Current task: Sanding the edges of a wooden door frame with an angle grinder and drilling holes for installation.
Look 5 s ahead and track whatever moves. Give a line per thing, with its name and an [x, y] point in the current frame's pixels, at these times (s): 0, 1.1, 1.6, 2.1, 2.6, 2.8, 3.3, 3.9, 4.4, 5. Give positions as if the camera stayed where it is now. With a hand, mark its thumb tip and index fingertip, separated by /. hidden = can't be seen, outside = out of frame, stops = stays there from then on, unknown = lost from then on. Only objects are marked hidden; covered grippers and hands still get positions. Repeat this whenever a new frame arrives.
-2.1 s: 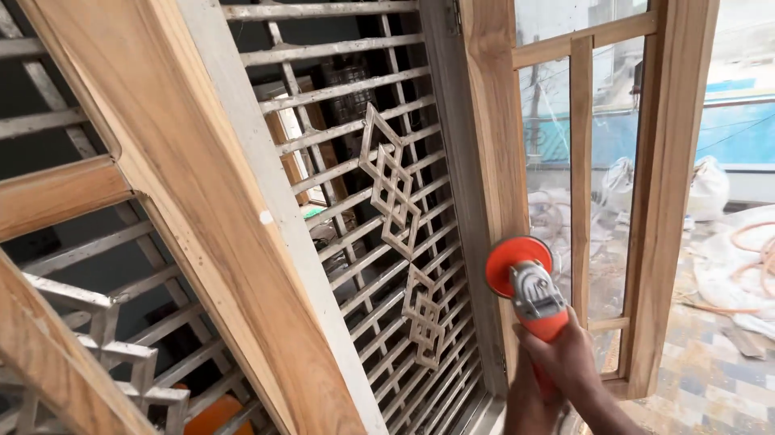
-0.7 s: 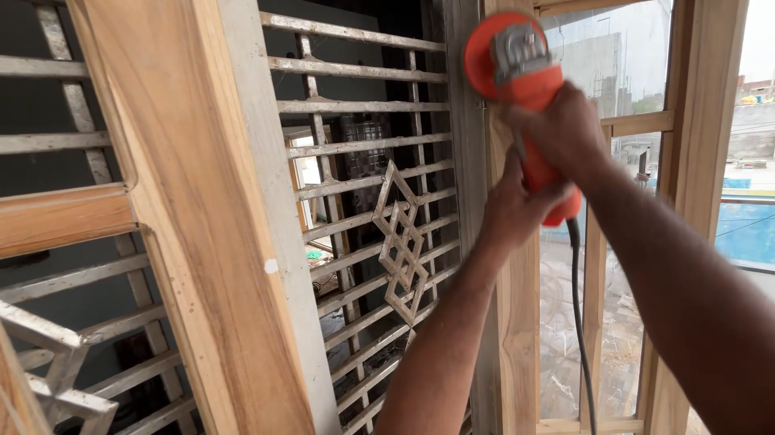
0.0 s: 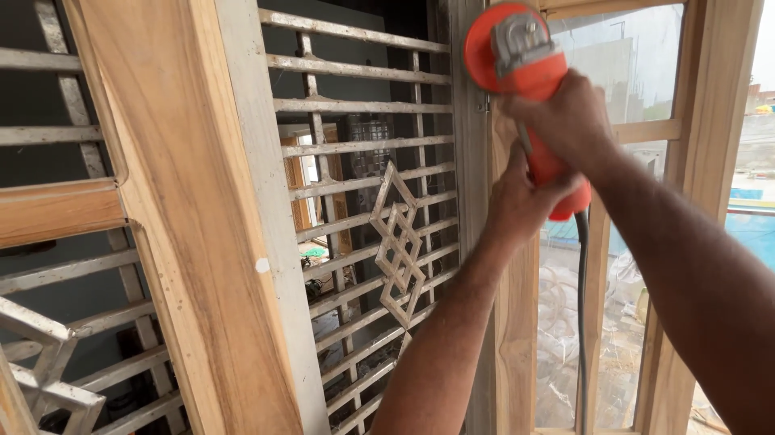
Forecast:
orange angle grinder: [535, 91] [530, 85] [537, 174] [548, 329] [555, 240] [549, 174] [541, 368] [555, 412] [537, 428] [563, 390]
left hand: [581, 168]/[540, 131] [584, 169]/[539, 127] [582, 267]/[540, 216] [578, 420]/[551, 373] [586, 336]/[545, 271] [580, 275]/[538, 211] outside/[523, 393] outside/[526, 427] outside outside/[520, 412]
right hand: [513, 103]/[539, 95] [505, 101]/[535, 90] [514, 198]/[546, 176] [528, 351]/[554, 327] [535, 263]/[554, 246] [525, 193]/[545, 181] [524, 389]/[545, 371] [536, 434]/[540, 412] outside [549, 409]/[545, 402]

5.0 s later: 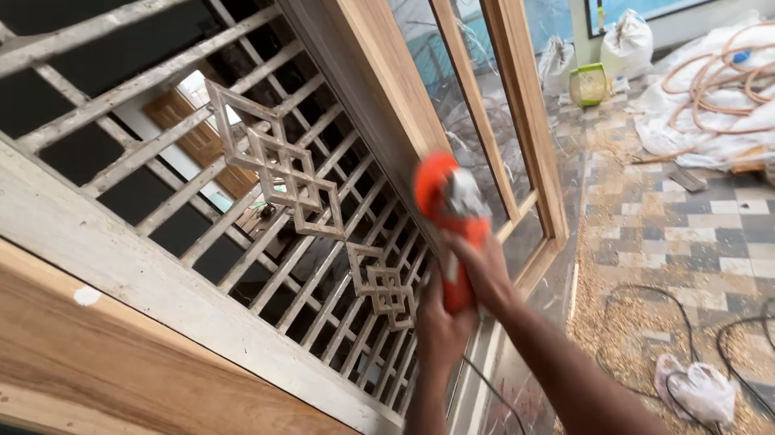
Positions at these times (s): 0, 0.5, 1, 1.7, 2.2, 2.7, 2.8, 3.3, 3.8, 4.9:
orange angle grinder: [458, 220] [439, 237] [493, 331] [483, 299] [503, 313] [500, 304] [508, 328] [535, 375] [536, 381] [540, 368]
left hand: [475, 297]/[435, 257] [450, 312]/[423, 265] [479, 397]/[460, 350] [480, 375]/[453, 324] [500, 380]/[470, 331] [500, 380]/[468, 331] [510, 396]/[479, 347] outside/[508, 388] outside/[513, 396] [540, 426]/[516, 382]
right hand: [448, 243]/[450, 238] [424, 257]/[430, 251] [488, 336]/[482, 332] [474, 306]/[470, 305] [497, 314]/[490, 314] [492, 311]/[487, 310] [502, 332]/[496, 331] [531, 377]/[520, 383] [534, 384]/[524, 386] [536, 370]/[524, 375]

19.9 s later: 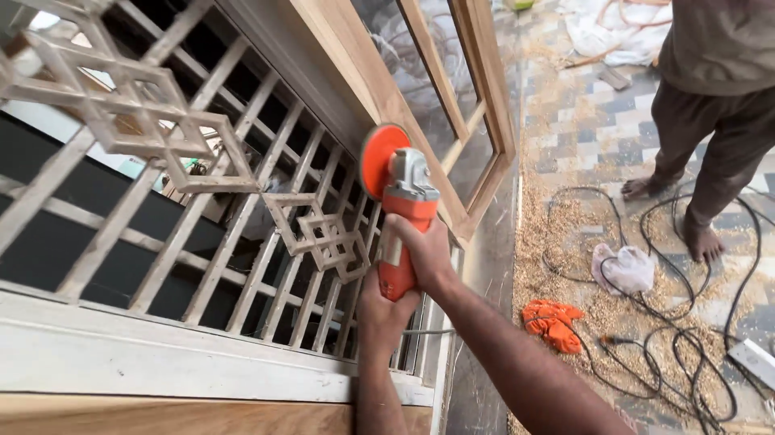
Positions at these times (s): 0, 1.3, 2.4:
orange angle grinder: [406, 205] [433, 222] [504, 301]
left hand: [418, 289]/[395, 265] [449, 300]/[419, 289] [499, 357]/[475, 346]
right hand: [395, 221]/[398, 213] [423, 232]/[419, 234] [500, 300]/[489, 308]

